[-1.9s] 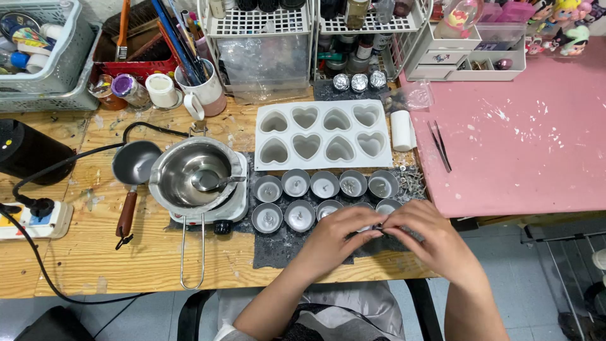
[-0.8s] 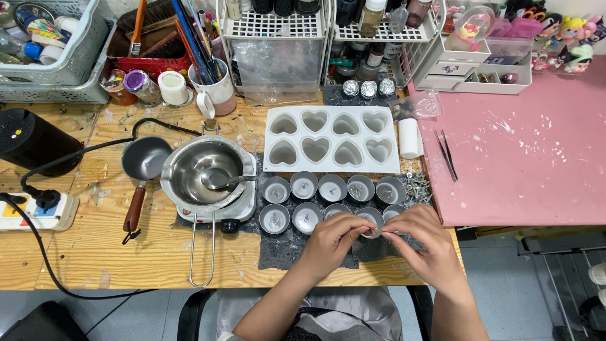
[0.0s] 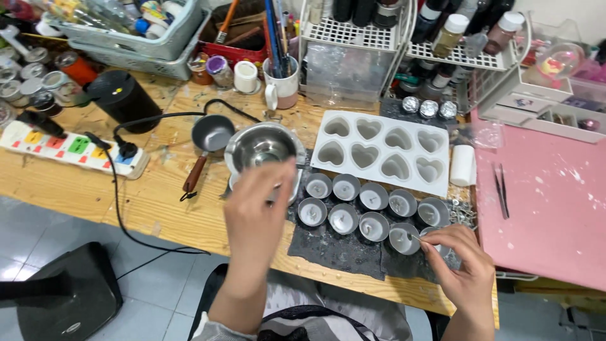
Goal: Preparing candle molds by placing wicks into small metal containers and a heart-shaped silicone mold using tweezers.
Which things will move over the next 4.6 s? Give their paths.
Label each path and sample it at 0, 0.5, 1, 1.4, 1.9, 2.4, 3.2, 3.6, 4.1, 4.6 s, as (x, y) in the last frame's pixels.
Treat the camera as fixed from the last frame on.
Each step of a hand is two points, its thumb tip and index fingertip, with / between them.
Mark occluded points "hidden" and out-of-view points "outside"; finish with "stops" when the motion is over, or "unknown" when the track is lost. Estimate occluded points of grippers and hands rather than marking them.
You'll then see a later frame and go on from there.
small candle wick with metal tab: (415, 238) (409, 231) (401, 229) (396, 231) (395, 238) (410, 229) (437, 166) stops
left hand: (291, 175)/(292, 165) (278, 178)/(273, 163) (259, 229)/(241, 224) (307, 241)/(291, 224) (385, 247)/(389, 231) (398, 238)/(404, 224) (387, 197)/(385, 181) stops
right hand: (425, 244)/(428, 239) (416, 237)/(420, 232) (409, 235)/(414, 231) (402, 235)/(407, 231) (403, 241)/(407, 234) (418, 236)/(422, 228) (443, 171)/(445, 167) (438, 172)/(438, 168) stops

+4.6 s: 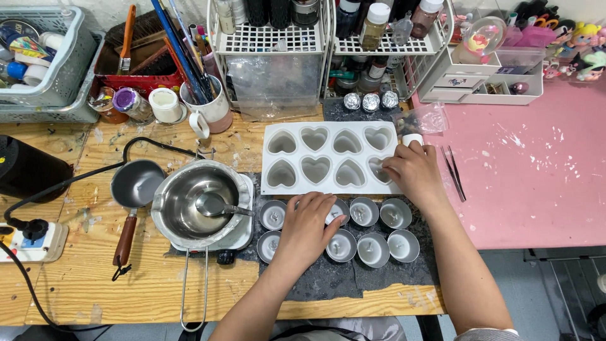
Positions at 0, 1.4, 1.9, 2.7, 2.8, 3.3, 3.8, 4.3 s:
small candle wick with metal tab: hidden hidden hidden (394, 222) (380, 230) (367, 231) stops
left hand: (341, 219)/(333, 198) (359, 234)/(360, 215) (360, 237)/(359, 219) (372, 250)/(373, 221) (376, 253)/(377, 223) (364, 241)/(367, 227) stops
right hand: (388, 174)/(386, 167) (419, 214)/(426, 202) (411, 206)/(417, 196) (405, 224)/(402, 220) (391, 231)/(388, 228) (378, 234)/(380, 227) (379, 237)/(380, 230) (381, 235)/(382, 225)

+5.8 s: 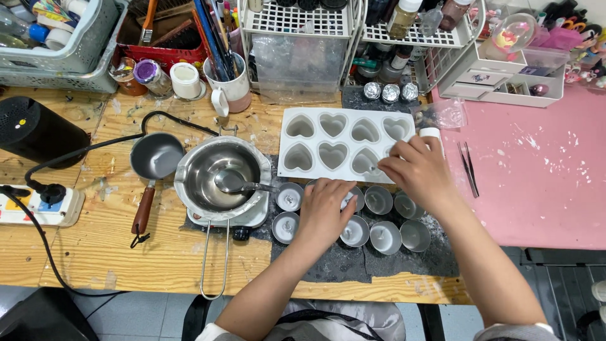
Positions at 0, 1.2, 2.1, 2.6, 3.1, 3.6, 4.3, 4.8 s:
small candle wick with metal tab: (373, 168) (360, 163) (360, 162) (358, 162) (359, 162) (364, 164) stops
left hand: (355, 200)/(351, 184) (354, 200)/(349, 182) (355, 202)/(349, 181) (355, 201)/(349, 182) (354, 202)/(348, 182) (355, 202)/(348, 183) (377, 225)/(379, 207) (383, 231)/(385, 213)
right hand: (381, 170)/(384, 164) (364, 166)/(366, 162) (372, 165)/(363, 155) (372, 164)/(363, 157) (372, 163)/(364, 158) (375, 163)/(372, 154) (443, 208)/(445, 197) (454, 213)/(456, 209)

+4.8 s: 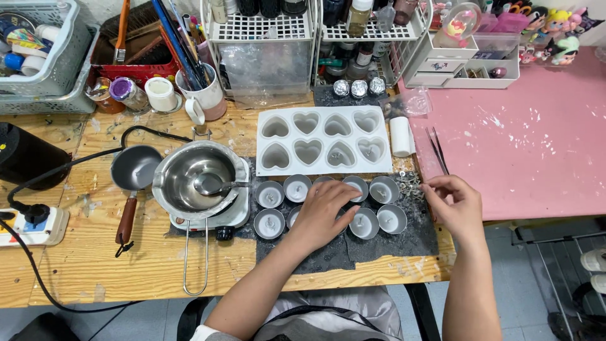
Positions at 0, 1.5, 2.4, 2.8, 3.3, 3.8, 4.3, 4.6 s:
small candle wick with metal tab: (420, 186) (370, 122) (367, 116) (366, 117) stops
left hand: (357, 211)/(358, 194) (337, 187)/(324, 169) (336, 187)/(322, 167) (335, 187)/(322, 167) (336, 186)/(322, 168) (340, 192)/(332, 170) (350, 204)/(348, 181) (353, 206)/(350, 184)
right hand: (426, 190)/(427, 186) (374, 127)/(377, 120) (372, 119)/(372, 115) (372, 119)/(372, 115) (372, 120)/(372, 116) (415, 148)/(416, 143) (409, 199)/(409, 190) (413, 189)/(417, 185)

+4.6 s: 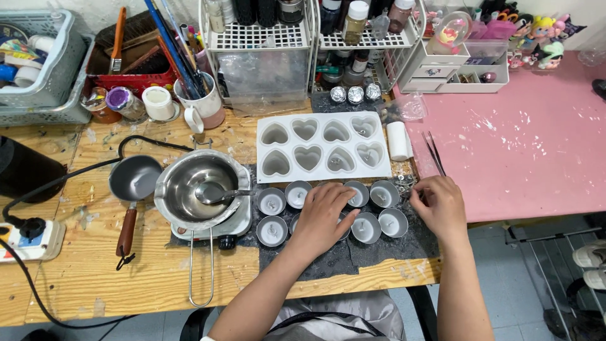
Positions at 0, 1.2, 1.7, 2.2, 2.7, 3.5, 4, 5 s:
small candle wick with metal tab: (413, 192) (366, 203) (368, 208) (368, 206) (368, 204) (363, 198) (361, 181) (353, 184)
left hand: (356, 213)/(353, 191) (360, 214)/(362, 200) (360, 215)/(364, 203) (362, 213)/(361, 202) (362, 214)/(361, 201) (361, 205)/(359, 192) (346, 193)/(344, 173) (346, 194)/(346, 181)
right hand: (413, 194)/(417, 190) (373, 207)/(373, 199) (375, 210)/(375, 201) (378, 209)/(379, 202) (377, 209)/(379, 199) (372, 202)/(374, 192) (373, 184)/(376, 175) (362, 187)/(364, 178)

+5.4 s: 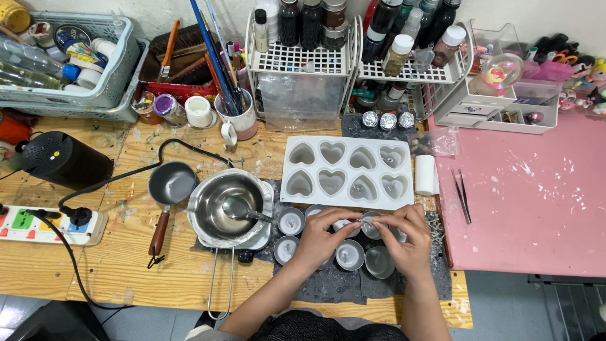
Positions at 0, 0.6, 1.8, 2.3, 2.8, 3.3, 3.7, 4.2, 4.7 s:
small candle wick with metal tab: (366, 220) (382, 197) (358, 152) (358, 152) (358, 153) (358, 152) (358, 153) (359, 159) (359, 159)
left hand: (358, 227)/(360, 215) (355, 221)/(354, 205) (353, 225)/(342, 198) (355, 226)/(342, 199) (354, 226)/(342, 200) (354, 226)/(342, 200) (355, 227)/(343, 200) (356, 228)/(344, 200) (363, 244)/(362, 219)
right hand: (375, 224)/(377, 217) (389, 201)/(389, 193) (363, 153)/(364, 151) (363, 153)/(363, 150) (366, 153)/(364, 150) (365, 153)/(363, 149) (369, 153)/(363, 152) (379, 150)/(376, 141) (452, 230)/(453, 224)

